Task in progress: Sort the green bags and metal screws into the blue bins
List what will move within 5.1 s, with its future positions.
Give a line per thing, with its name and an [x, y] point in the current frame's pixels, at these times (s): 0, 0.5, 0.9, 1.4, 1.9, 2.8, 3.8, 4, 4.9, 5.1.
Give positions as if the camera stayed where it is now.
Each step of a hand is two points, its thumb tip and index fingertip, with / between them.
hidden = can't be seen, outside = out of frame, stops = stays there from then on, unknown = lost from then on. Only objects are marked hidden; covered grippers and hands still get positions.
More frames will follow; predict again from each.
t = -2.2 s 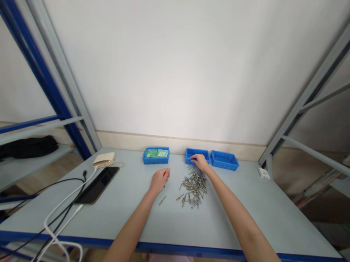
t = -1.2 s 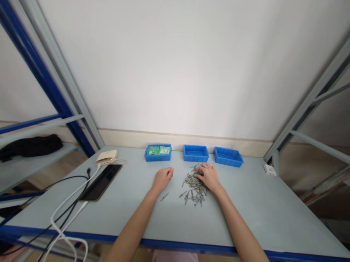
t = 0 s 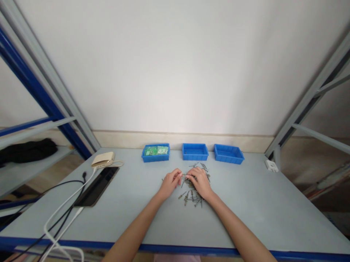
metal screw: [184, 175] [185, 175] [186, 174] [186, 173] [193, 150] hidden hidden hidden hidden hidden
metal screw: [165, 185] [165, 185] [165, 185] [165, 185] [165, 185] [180, 174] [180, 172] [180, 168] [170, 178] [177, 170]
left hand: [182, 174]/[181, 181] [183, 175]/[181, 181] [182, 175]/[181, 181] [181, 174]/[179, 182] [166, 164]/[169, 172] [179, 174]/[178, 180] [178, 172]/[177, 178] [171, 168]/[174, 173] [166, 166]/[169, 168] [174, 172]/[175, 170]
right hand: [187, 175]/[187, 179] [188, 173]/[188, 178] [190, 172]/[189, 177] [189, 173]/[189, 178] [192, 152]/[192, 153] [182, 173]/[183, 174] [183, 172]/[181, 174] [184, 165]/[183, 166] [173, 177]/[173, 178] [179, 171]/[179, 173]

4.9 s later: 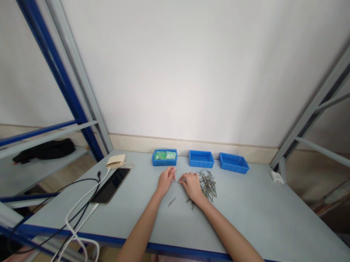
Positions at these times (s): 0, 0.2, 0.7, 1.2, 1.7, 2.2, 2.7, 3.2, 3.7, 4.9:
metal screw: [178, 182] [185, 175] [185, 176] [185, 174] [184, 174] hidden hidden hidden hidden hidden
metal screw: [172, 202] [172, 202] [172, 202] [172, 202] [172, 202] [172, 202] [176, 193] [185, 177] [185, 177] hidden
left hand: [176, 170]/[177, 172] [183, 176]/[183, 175] [183, 173]/[182, 181] [183, 174]/[182, 179] [180, 171]/[178, 180] [174, 166]/[173, 177] [176, 168]/[176, 178] [185, 176]/[182, 182] [183, 176]/[182, 179] [178, 169]/[179, 179]
right hand: [181, 181]/[181, 182] [187, 175]/[186, 177] [187, 174]/[187, 181] [187, 173]/[188, 181] [190, 170]/[191, 178] [186, 177]/[187, 175] [178, 191]/[179, 192] [187, 178]/[188, 180] [189, 176]/[188, 181] [207, 162]/[202, 160]

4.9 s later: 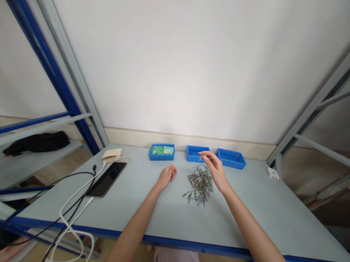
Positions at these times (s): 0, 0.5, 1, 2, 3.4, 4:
metal screw: hidden hidden hidden [181, 180] [190, 171] [189, 171]
left hand: [174, 164]/[176, 173] [174, 165]/[176, 174] [174, 167]/[175, 176] [181, 179]/[178, 182] [189, 170]/[186, 174] [188, 168]/[185, 175]

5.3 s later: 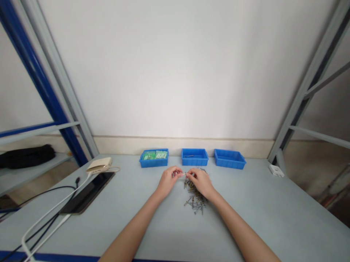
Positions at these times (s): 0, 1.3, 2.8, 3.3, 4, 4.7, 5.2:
metal screw: [185, 173] [188, 167] hidden hidden hidden hidden hidden
brass-colored screw: hidden hidden [185, 175] [185, 173] [185, 172] [185, 171] [193, 154]
left hand: [182, 173]/[182, 174] [183, 177]/[184, 173] [184, 174]/[182, 173] [183, 173]/[183, 178] [183, 172]/[180, 180] [182, 171]/[180, 179] [187, 190]/[185, 181]
right hand: [187, 174]/[186, 178] [192, 161]/[191, 168] [187, 173]/[188, 179] [188, 171]/[190, 179] [189, 171]/[190, 178] [189, 170]/[190, 180] [197, 153]/[197, 158]

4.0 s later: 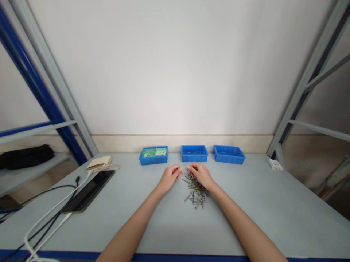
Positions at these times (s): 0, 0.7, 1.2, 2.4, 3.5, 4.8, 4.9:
brass-colored screw: [185, 169] [185, 167] [192, 151] hidden hidden hidden hidden
metal screw: hidden hidden [184, 180] [184, 172] [185, 169] hidden hidden
left hand: [182, 168]/[180, 177] [182, 167]/[180, 176] [187, 186]/[185, 177] [184, 173]/[182, 177] [183, 168]/[182, 175] [177, 164]/[178, 174] [177, 165]/[178, 174]
right hand: [188, 167]/[190, 175] [188, 167]/[190, 176] [197, 150]/[196, 154] [188, 172]/[188, 176] [189, 167]/[190, 174] [187, 170]/[188, 170] [187, 170]/[187, 170]

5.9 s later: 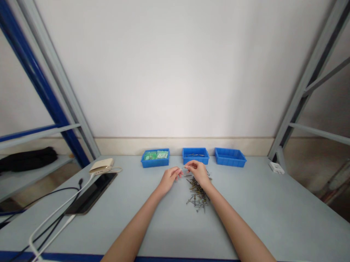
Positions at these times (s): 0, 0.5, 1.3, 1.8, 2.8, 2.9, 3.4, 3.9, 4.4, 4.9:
metal screw: [184, 168] [184, 168] [182, 170] [183, 170] [183, 167] [189, 163] [194, 155] hidden hidden hidden
metal screw: hidden hidden hidden hidden hidden hidden [190, 182] [185, 178] [185, 172] [185, 170]
left hand: [182, 169]/[182, 176] [182, 169]/[181, 176] [181, 169]/[179, 173] [180, 167]/[178, 176] [180, 168]/[180, 175] [182, 173]/[182, 174] [187, 181]/[187, 182] [184, 176]/[184, 180] [182, 171]/[181, 179] [183, 171]/[184, 176]
right hand: [185, 166]/[185, 166] [187, 167]/[186, 170] [186, 167]/[186, 176] [186, 167]/[187, 176] [187, 164]/[187, 173] [192, 159]/[190, 167] [196, 157]/[196, 165] [185, 177]/[187, 178] [188, 170]/[186, 177] [188, 169]/[188, 173]

